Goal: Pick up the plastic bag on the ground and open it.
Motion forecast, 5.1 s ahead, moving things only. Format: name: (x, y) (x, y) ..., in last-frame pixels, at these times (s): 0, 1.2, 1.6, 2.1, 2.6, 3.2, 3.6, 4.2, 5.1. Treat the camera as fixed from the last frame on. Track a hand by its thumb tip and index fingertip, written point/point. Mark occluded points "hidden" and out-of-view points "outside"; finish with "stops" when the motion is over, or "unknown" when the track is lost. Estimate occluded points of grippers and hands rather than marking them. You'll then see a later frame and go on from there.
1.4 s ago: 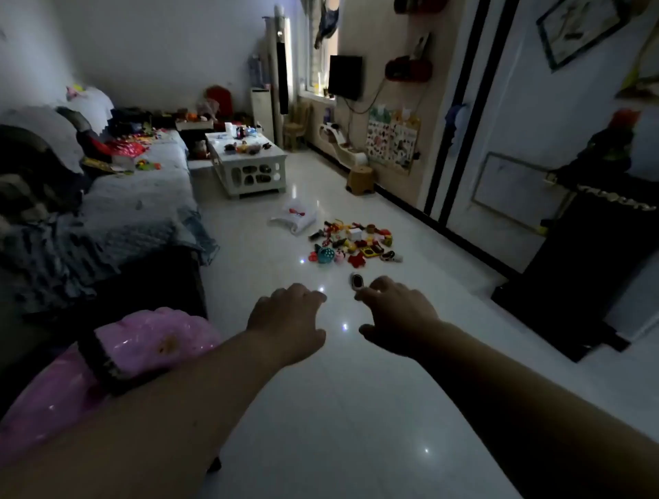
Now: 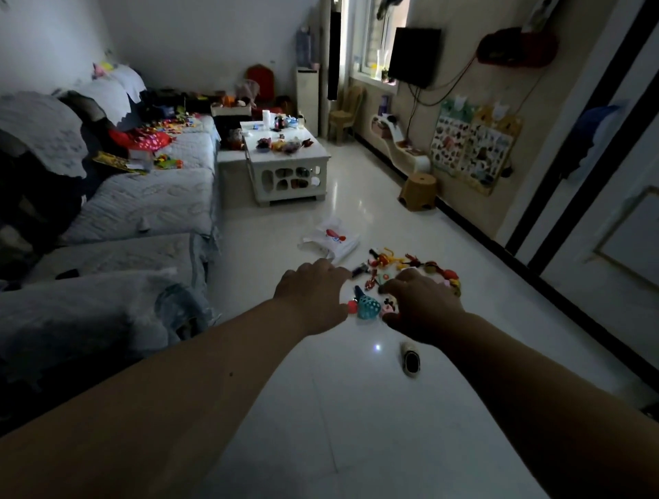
white plastic bag with cartoon face: (332, 239) (332, 239) (332, 239) (332, 239) (332, 239) (332, 239) (333, 236) (352, 197) (380, 126)
left hand: (351, 303)/(348, 266) (314, 160)/(317, 151) (324, 151)/(328, 145) (343, 134)/(347, 130) (343, 143)/(349, 141) (335, 206)/(337, 206) (329, 229)/(333, 223) (347, 191)/(348, 188) (369, 135)/(381, 124)
right hand: (379, 315)/(379, 285) (329, 162)/(333, 155) (338, 153)/(343, 148) (354, 138)/(359, 136) (356, 149)/(363, 149) (343, 218)/(349, 219) (342, 244)/(350, 246) (367, 201)/(371, 201) (402, 124)/(402, 121)

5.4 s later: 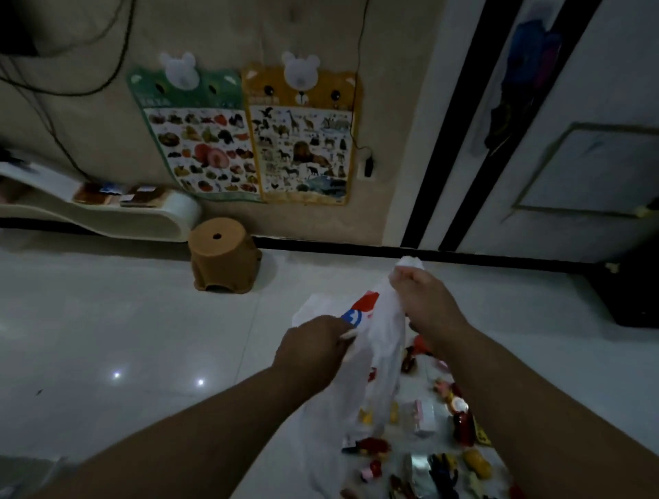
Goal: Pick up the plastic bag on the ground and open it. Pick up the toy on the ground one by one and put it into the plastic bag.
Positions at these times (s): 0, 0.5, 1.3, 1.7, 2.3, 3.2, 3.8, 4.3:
white plastic bag with cartoon face: (350, 370) (378, 342) (368, 295) (359, 318) (359, 330) (358, 326) (359, 330) (359, 315)
left hand: (356, 331)/(354, 344) (381, 286)/(380, 284) (358, 255)/(353, 262) (352, 281)/(346, 290) (347, 300)/(337, 307) (338, 308)/(346, 301) (325, 327)/(338, 303) (338, 322)/(344, 291)
right hand: (388, 272)/(386, 269) (448, 277)/(443, 279) (403, 298)/(406, 289) (397, 320)/(398, 309) (396, 325)/(394, 324) (384, 340)/(396, 318) (380, 351)/(396, 322) (368, 326)/(369, 308)

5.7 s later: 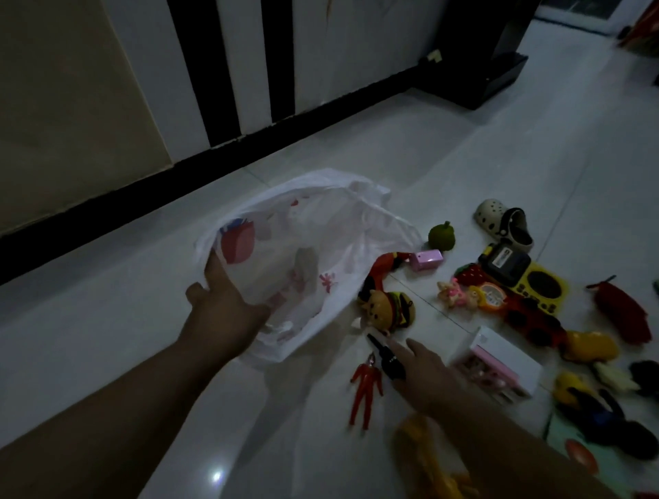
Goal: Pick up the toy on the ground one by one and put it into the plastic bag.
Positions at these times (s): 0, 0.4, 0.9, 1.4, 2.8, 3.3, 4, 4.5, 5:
white plastic bag with cartoon face: (299, 262) (299, 254) (300, 260) (290, 268) (314, 285) (317, 281) (308, 302) (317, 305) (311, 308)
black toy with thin handle: (390, 361) (390, 345) (360, 359) (379, 381) (267, 353) stops
small red action figure: (366, 387) (366, 387) (361, 374) (369, 392) (313, 308) stops
yellow long-legged giraffe toy: (432, 463) (432, 463) hidden hidden (426, 468) (447, 360) (306, 311) stops
small yellow drumstick-shaped toy: (456, 418) (456, 418) (456, 418) (456, 418) (456, 418) (456, 418) (456, 418) (455, 398) (319, 300)
left hand: (278, 296)/(213, 241) (269, 292)/(213, 232) (270, 302)/(223, 243) (267, 302)/(212, 243) (291, 328)/(236, 257) (283, 331)/(236, 252) (296, 327)/(232, 242) (286, 350)/(242, 256) (300, 345)/(241, 252)
right hand: (390, 375)/(388, 335) (381, 365)/(386, 318) (356, 377)/(366, 361) (361, 365)/(371, 360) (423, 459)/(431, 453) (459, 303)/(450, 324) (390, 338)/(388, 326) (454, 419)/(463, 402) (325, 271)/(343, 278)

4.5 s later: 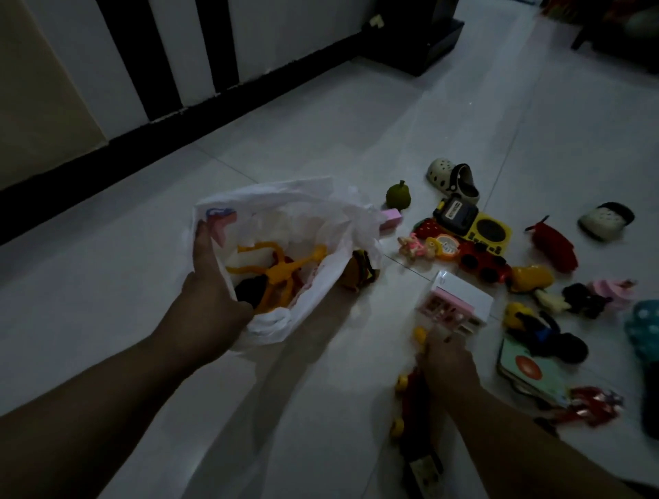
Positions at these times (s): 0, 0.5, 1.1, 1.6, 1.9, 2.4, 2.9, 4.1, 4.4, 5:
white plastic bag with cartoon face: (283, 257) (277, 258) (293, 266) (282, 267) (271, 264) (272, 267) (280, 245) (279, 230) (277, 231) (254, 236)
small yellow drumstick-shaped toy: (421, 335) (285, 252) hidden hidden hidden hidden hidden hidden hidden hidden
red and green toy train with yellow wheels: (418, 432) (418, 432) (424, 455) (356, 291) (320, 208) (255, 275) stops
toy hamburger with bear face: (359, 270) (359, 270) (359, 270) (359, 270) (359, 270) hidden hidden (363, 305) (396, 279) (226, 283)
left hand: (257, 304)/(199, 214) (270, 296)/(198, 209) (272, 316)/(238, 221) (261, 319)/(221, 220) (258, 306)/(207, 212) (258, 296)/(199, 203) (244, 292)/(202, 220) (254, 288)/(216, 222) (254, 291)/(201, 218) (225, 307)/(167, 230)
right hand: (422, 355)/(429, 339) (287, 224)/(306, 231) (393, 403)/(420, 366) (362, 233)/(383, 213) (330, 177)/(388, 148) (274, 270)/(259, 224) (300, 188)/(281, 104) (347, 310)/(353, 286) (373, 292)/(390, 254) (255, 218)/(255, 152)

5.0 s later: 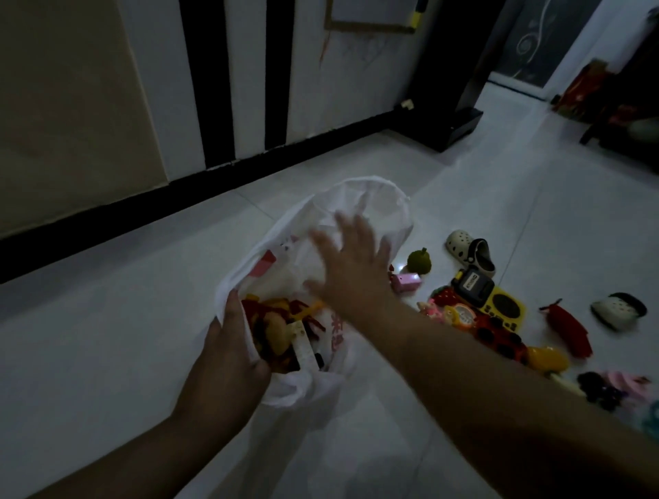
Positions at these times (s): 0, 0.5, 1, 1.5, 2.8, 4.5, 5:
white plastic bag with cartoon face: (304, 293) (318, 296) (393, 295) (396, 293) (404, 316) (390, 299) (395, 309)
pink and white toy house: (472, 375) (472, 375) (472, 375) (479, 379) (325, 348) stops
pink pig figure in red dress: outside outside outside outside outside (442, 356) (442, 348)
left hand: (268, 355)/(233, 279) (277, 335)/(247, 264) (353, 336)/(332, 263) (346, 344)/(335, 268) (354, 398)/(347, 315) (345, 366)/(329, 287) (347, 371)/(335, 291)
right hand: (304, 276)/(313, 220) (430, 208)/(422, 225) (465, 340)/(464, 313) (467, 389)/(498, 361) outside/(525, 462) (450, 377)/(466, 341) (394, 328)/(391, 298)

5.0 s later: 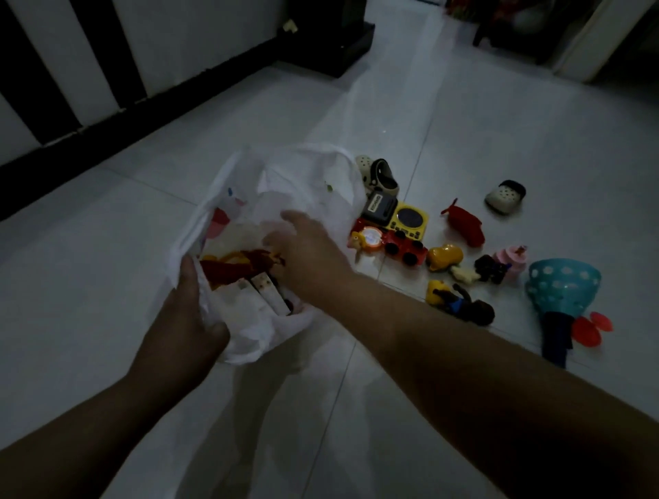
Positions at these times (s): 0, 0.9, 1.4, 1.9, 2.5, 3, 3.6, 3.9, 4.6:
white plastic bag with cartoon face: (263, 247) (343, 246) (368, 249) (365, 254) (363, 257) (360, 252) (368, 268) (363, 268) (369, 271)
small pale green picture card book: (448, 338) (448, 338) (448, 338) (436, 327) (454, 262) (361, 247) (383, 244) stops
dark doll in blue shorts: (463, 307) (463, 307) (463, 307) (463, 307) (463, 307) (463, 307) (463, 307) (459, 304) (471, 264)
left hand: (226, 322)/(187, 246) (322, 296)/(286, 221) (331, 275)/(325, 253) (324, 292)/(316, 243) (323, 291)/(306, 233) (322, 290)/(295, 216) (321, 288)/(293, 214) (318, 290)/(292, 215) (335, 294)/(306, 218)
right hand: (270, 266)/(264, 237) (418, 131)/(409, 129) (463, 284)/(457, 240) (439, 343)/(430, 306) (468, 227)/(453, 240) (375, 249)/(369, 241) (469, 333)/(467, 291) (469, 324)/(474, 310) (504, 269)/(463, 264)

